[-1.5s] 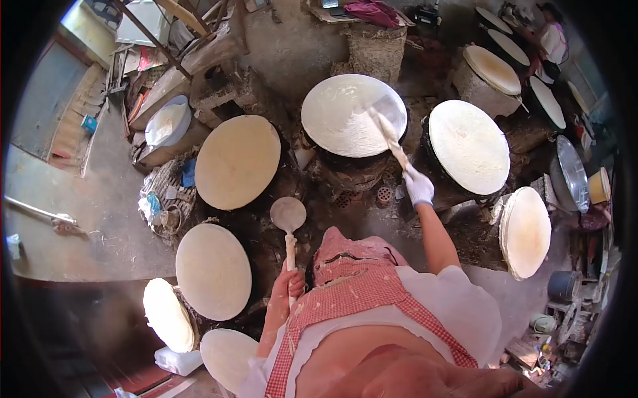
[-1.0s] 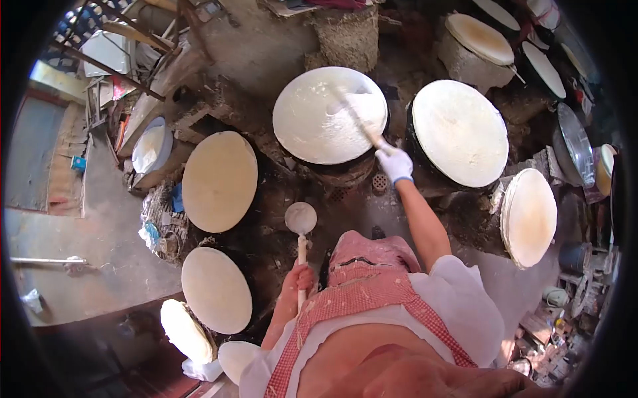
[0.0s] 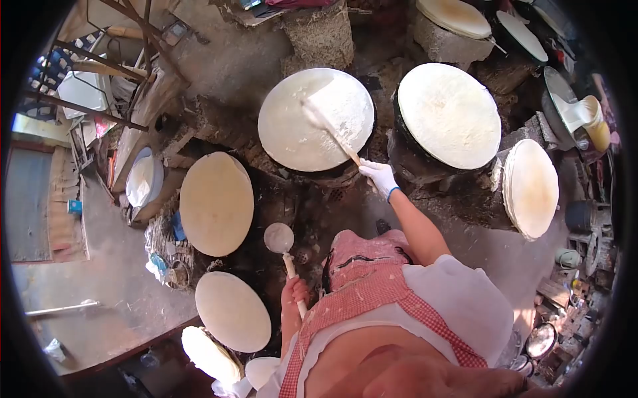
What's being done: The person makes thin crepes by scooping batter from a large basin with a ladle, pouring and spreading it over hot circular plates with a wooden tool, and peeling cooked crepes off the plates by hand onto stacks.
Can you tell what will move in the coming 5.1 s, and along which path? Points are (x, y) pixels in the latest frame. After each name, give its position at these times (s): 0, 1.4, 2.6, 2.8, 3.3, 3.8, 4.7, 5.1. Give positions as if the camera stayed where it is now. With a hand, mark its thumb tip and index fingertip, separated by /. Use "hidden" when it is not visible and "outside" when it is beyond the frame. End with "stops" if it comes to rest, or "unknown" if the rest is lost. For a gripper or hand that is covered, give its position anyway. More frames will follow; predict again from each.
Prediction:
metal ladle with wooden handle: (287, 259) (301, 218) (273, 308) (271, 305) (270, 288) (335, 253) (398, 227) (358, 257)
long flat wooden spreader: (337, 137) (330, 178) (215, 276) (203, 276) (121, 139) (533, 46) (578, 202) (429, 106)
thin round crepe: (216, 204) (216, 204) (216, 204) (215, 204) (187, 149) (434, 81) (537, 186) (537, 186)
left hand: (296, 277)/(291, 287) (300, 224)/(304, 218) (281, 315)/(281, 314) (280, 313)/(280, 312) (279, 300)/(277, 296) (339, 265)/(335, 273) (400, 245)/(396, 243) (370, 272)/(364, 268)
right hand: (361, 171)/(361, 166) (381, 211)/(385, 201) (234, 252)/(228, 246) (224, 245)/(223, 240) (169, 146)/(172, 138) (499, 95)/(497, 97) (556, 227)/(555, 232) (463, 150)/(467, 143)

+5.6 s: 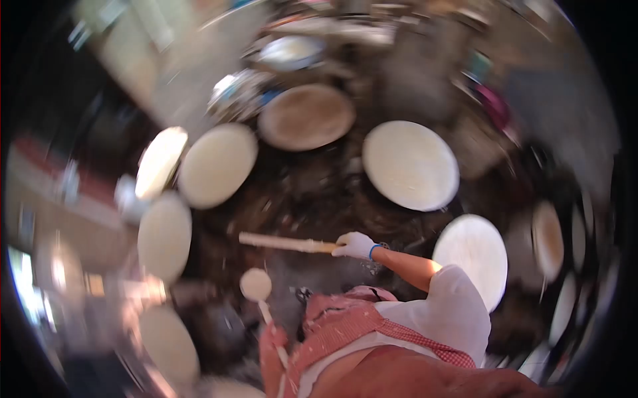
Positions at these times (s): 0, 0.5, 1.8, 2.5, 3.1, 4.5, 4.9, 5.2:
metal ladle with wooden handle: (265, 310) outside hidden outside (202, 384) (275, 65) (253, 137) (249, 144)
long flat wooden spreader: (292, 244) (214, 386) outside outside (223, 342) (336, 107) (331, 110) (331, 97)
left hand: (272, 319)/(271, 333) outside unknown
right hand: (335, 254)/(339, 248) (222, 370)/(220, 360) outside outside/(219, 393) (256, 322)/(258, 316) (338, 130)/(341, 126) (329, 125)/(331, 123) (334, 122)/(333, 122)

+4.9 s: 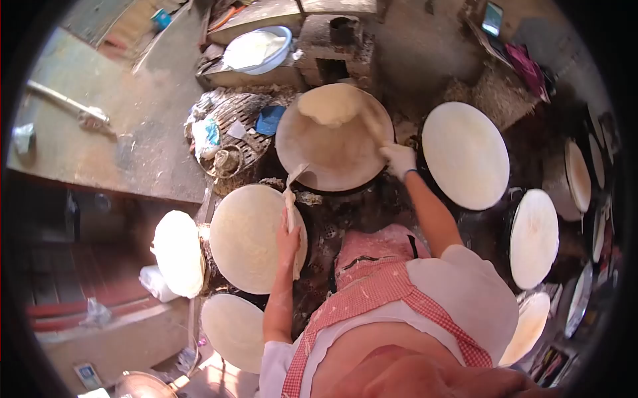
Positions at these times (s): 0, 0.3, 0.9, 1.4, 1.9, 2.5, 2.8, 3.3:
metal ladle with wooden handle: (289, 199) (288, 208) (294, 207) (287, 223) (294, 244) (299, 256) (301, 265) (291, 280)
long flat wooden spreader: (374, 127) (370, 112) (348, 129) (356, 100) (322, 116) (324, 145) (311, 128) (412, 167)
left hand: (296, 228)/(284, 209) (294, 238)/(283, 219) (310, 234)/(294, 220) (314, 239)/(293, 234) (319, 256)/(304, 252) (324, 270)/(308, 263) (325, 280)/(309, 270) (308, 302)/(297, 288)
right hand: (382, 150)/(379, 144) (390, 147)/(386, 146) (386, 138)/(380, 140) (378, 107)/(373, 109) (362, 110)/(358, 113) (376, 124)/(372, 125) (366, 116)/(363, 116) (458, 203)/(453, 196)

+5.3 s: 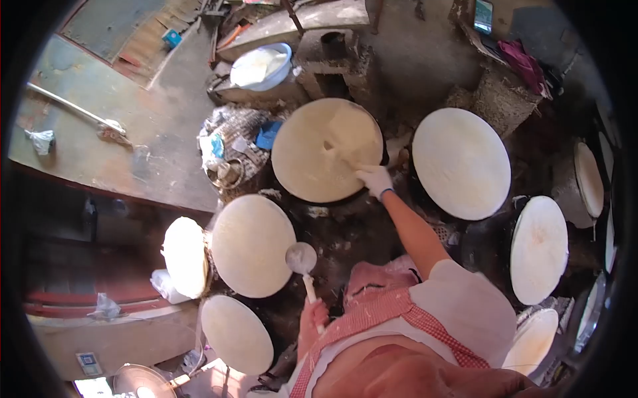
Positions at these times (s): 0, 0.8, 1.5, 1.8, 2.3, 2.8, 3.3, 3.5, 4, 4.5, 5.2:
metal ladle with wooden handle: (307, 281) (295, 278) (320, 191) (312, 242) (369, 284) (435, 304) (423, 304) (415, 288) (412, 261) (420, 264) (471, 306)
long flat wooden spreader: (347, 159) (357, 152) (357, 188) (354, 218) (407, 264) (517, 246) (532, 248) (528, 216) (529, 187) (596, 184) outside
thin round crepe: (539, 250) (539, 250) (539, 250) (539, 250) (539, 250) (539, 250) (539, 250) (539, 250) (542, 253) (571, 252) (548, 357)
left hand: (319, 301)/(312, 290) (301, 291)/(298, 302) (332, 193)/(328, 195) (311, 250)/(312, 265) (362, 295)/(354, 308) (423, 313)/(416, 324) (413, 316)/(409, 324) (404, 302)/(401, 307) (401, 277)/(399, 275) (411, 280)/(412, 273) (460, 314)/(453, 321)
right hand: (360, 173)/(360, 164) (379, 169)/(377, 158) (384, 220)/(385, 209) (389, 252)/(394, 236) (431, 306)/(436, 302) (516, 292)/(526, 284) (525, 294)/(531, 293) (517, 271)/(522, 273) (529, 239)/(531, 241) (589, 242)/(590, 241) (519, 388)/(517, 387)

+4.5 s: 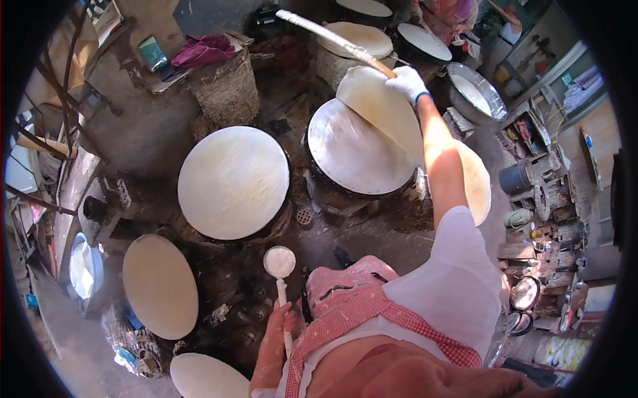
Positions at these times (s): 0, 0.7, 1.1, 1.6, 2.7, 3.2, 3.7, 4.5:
metal ladle with wooden handle: (281, 287) (356, 256) (346, 271) (346, 340) (472, 320) (514, 359) (551, 376) (427, 382)
long flat wooden spreader: (339, 42) (522, 185) (498, 194) (294, 159) (466, 348) (484, 368) outside (399, 335)
thin round crepe: (384, 109) (480, 172) (477, 182) stops
left hand: (290, 303)/(285, 297) (355, 271)/(356, 283) (351, 289)/(349, 286) (359, 333)/(349, 336) (471, 318)/(470, 318) (514, 358)/(514, 356) (549, 370)/(549, 374) (428, 380)/(442, 378)
right hand: (388, 83)/(390, 80) (497, 203)/(494, 205) (481, 217)/(478, 222) (349, 177)/(352, 173) (466, 351)/(458, 355) (478, 361)/(471, 363) (494, 390)/(489, 392) (419, 293)/(407, 287)

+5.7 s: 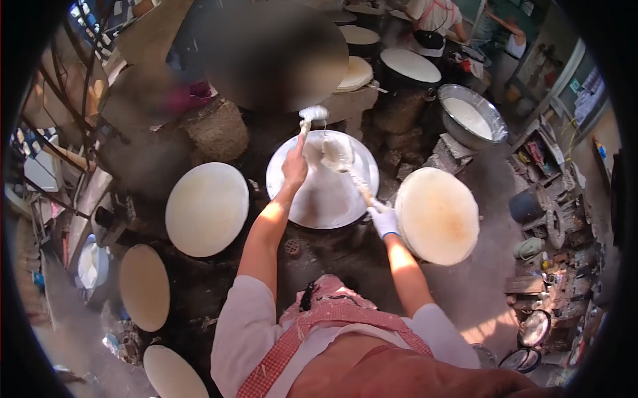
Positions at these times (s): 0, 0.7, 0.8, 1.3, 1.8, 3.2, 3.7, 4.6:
metal ladle with wooden handle: (304, 131) (262, 226) (262, 226) (265, 225) (270, 227) (266, 284) (271, 294) (243, 302)
long flat wooden spreader: (355, 177) (318, 174) (333, 172) (355, 169) (333, 179) (331, 189) (342, 195) (311, 235)
left hand: (299, 157)/(301, 135) (263, 255)/(256, 233) (261, 256)/(255, 232) (266, 256)/(259, 232) (274, 257)/(264, 239) (280, 298)/(274, 289) (283, 308)/(279, 298) (250, 327)/(245, 308)
right hand: (373, 209)/(377, 199) (334, 203)/(336, 196) (355, 201)/(356, 192) (367, 193)/(366, 190) (365, 193)/(360, 193) (383, 181)/(375, 181) (390, 180)/(382, 179) (337, 272)/(340, 262)

